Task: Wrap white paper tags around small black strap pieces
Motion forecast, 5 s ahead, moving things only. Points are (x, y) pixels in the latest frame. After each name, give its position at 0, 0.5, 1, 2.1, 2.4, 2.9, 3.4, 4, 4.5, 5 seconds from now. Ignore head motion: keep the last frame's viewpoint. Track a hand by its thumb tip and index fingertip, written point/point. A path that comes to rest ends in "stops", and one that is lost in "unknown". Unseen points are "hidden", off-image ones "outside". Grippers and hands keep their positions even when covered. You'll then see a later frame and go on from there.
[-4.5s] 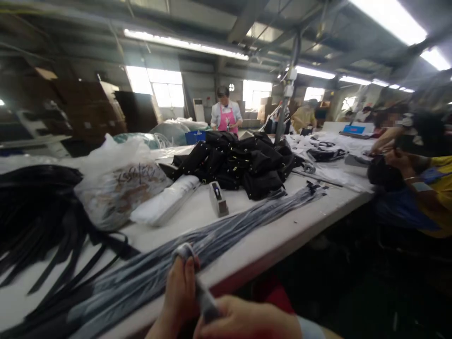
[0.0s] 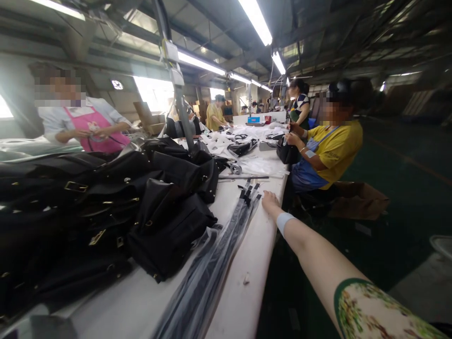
white paper strip: (260, 193) (265, 194) outside hidden hidden hidden hidden hidden hidden hidden
right hand: (260, 198)/(262, 194) (268, 200)/(270, 199) outside unknown

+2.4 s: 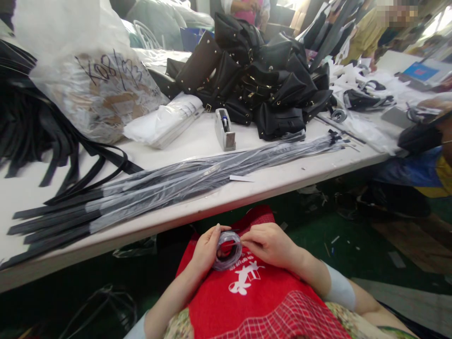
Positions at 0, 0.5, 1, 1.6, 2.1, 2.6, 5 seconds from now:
black strap in clear plastic sleeve: (228, 250) (232, 255) (239, 252) (230, 245) (234, 256) (223, 240) hidden
white paper strip: (230, 235) (233, 232) (236, 235) (232, 240) (235, 252) (225, 239) hidden
left hand: (223, 224)/(230, 230) (232, 233)/(237, 237) (237, 236)/(241, 243) (233, 236)/(228, 238) (244, 249)/(237, 246) (236, 240)/(232, 235) unknown
right hand: (244, 244)/(241, 245) (231, 235)/(235, 235) (230, 229)/(234, 235) (231, 228)/(230, 235) (234, 248)/(232, 246) (233, 244)/(227, 241) unknown

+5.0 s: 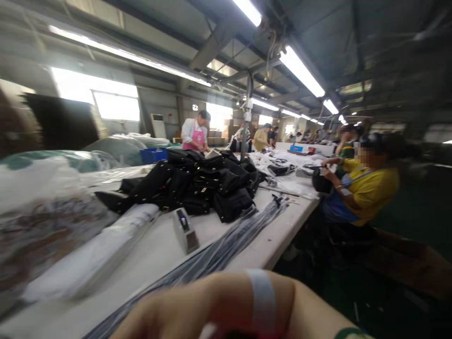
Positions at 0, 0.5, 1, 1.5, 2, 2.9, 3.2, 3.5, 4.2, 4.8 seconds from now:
piece of clear tape: hidden hidden (194, 239) (191, 237) (195, 229) outside outside outside outside outside

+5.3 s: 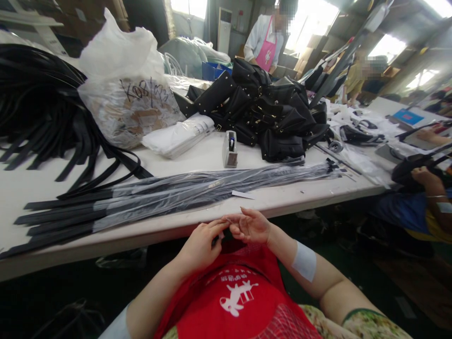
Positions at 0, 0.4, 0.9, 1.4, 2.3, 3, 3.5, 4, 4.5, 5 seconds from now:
black strap in clear plastic sleeve: hidden hidden (214, 241) (219, 243) (218, 249) (217, 260) (220, 264) (219, 267) (218, 258) (213, 266)
white paper strip: hidden hidden hidden (223, 245) hidden (222, 260) (224, 267) (222, 264) (220, 260) (218, 261)
piece of clear tape: (230, 220) (220, 222) (224, 221) (223, 224) (221, 243) (223, 254) hidden hidden hidden hidden
left hand: (217, 240)/(232, 227) (210, 230)/(220, 222) (215, 241)/(227, 229) (220, 248)/(222, 232) (223, 252)/(224, 244) (223, 263)/(223, 244) (224, 266)/(228, 266) (222, 264)/(221, 268) (222, 258)/(223, 262) (219, 258)/(221, 263)
right hand: (239, 209)/(225, 221) (224, 223)/(219, 227) (225, 218)/(225, 221) (226, 211)/(228, 219) (223, 234)/(226, 239) (226, 256)/(224, 252) (230, 250)/(225, 240) (226, 259)/(219, 264) (227, 252)/(223, 244) (229, 262)/(226, 269)

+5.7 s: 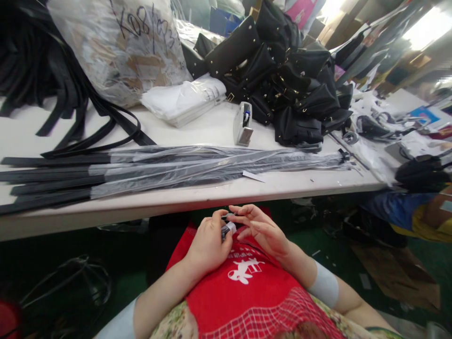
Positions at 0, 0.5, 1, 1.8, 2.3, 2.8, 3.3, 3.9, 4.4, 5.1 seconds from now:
black strap in clear plastic sleeve: (227, 228) (228, 235) (230, 237) (221, 246) (224, 252) (223, 254) (219, 246) (208, 223) (227, 220) (231, 219)
white paper strip: (231, 228) (233, 235) (233, 238) hidden hidden hidden (226, 247) (216, 225) (233, 221) (236, 224)
piece of clear tape: hidden hidden hidden hidden hidden hidden (232, 240) (224, 232) hidden hidden
left hand: (228, 232)/(228, 215) (231, 234)/(232, 233) (231, 240)/(231, 226) (229, 248)/(239, 242) (230, 257)/(236, 257) (230, 260)/(235, 263) (223, 248)/(228, 243) (212, 228)/(217, 219) (230, 223)/(229, 221) (234, 231)/(232, 221)
right hand: (250, 225)/(243, 215) (245, 243)/(237, 230) (252, 236)/(243, 222) (243, 265)/(231, 252) (251, 283)/(230, 269) (249, 284)/(235, 285) (239, 245)/(238, 241) (233, 237)/(230, 239) (228, 227)/(226, 228) (226, 221)/(228, 222)

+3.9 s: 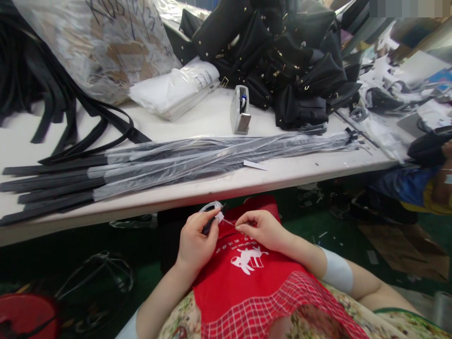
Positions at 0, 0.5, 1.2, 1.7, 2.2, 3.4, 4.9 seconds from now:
black strap in clear plastic sleeve: (211, 216) (229, 211) (233, 210) (240, 220) (242, 229) (235, 226) (238, 232)
white paper strip: (220, 217) (235, 212) (239, 214) (244, 226) (252, 232) (244, 224) (241, 223)
piece of clear tape: (228, 222) hidden hidden hidden hidden (247, 219) (250, 231)
left hand: (216, 220)/(220, 211) (233, 215)/(231, 212) (237, 222)/(234, 212) (240, 231)/(242, 221) (244, 241)/(248, 227) (245, 232)/(242, 225) (241, 228)/(239, 219)
right hand: (237, 227)/(234, 229) (231, 218)/(230, 219) (229, 212)/(232, 213) (235, 212)/(245, 215) (234, 215)/(238, 219) (244, 225)/(252, 226) (255, 237)/(256, 243)

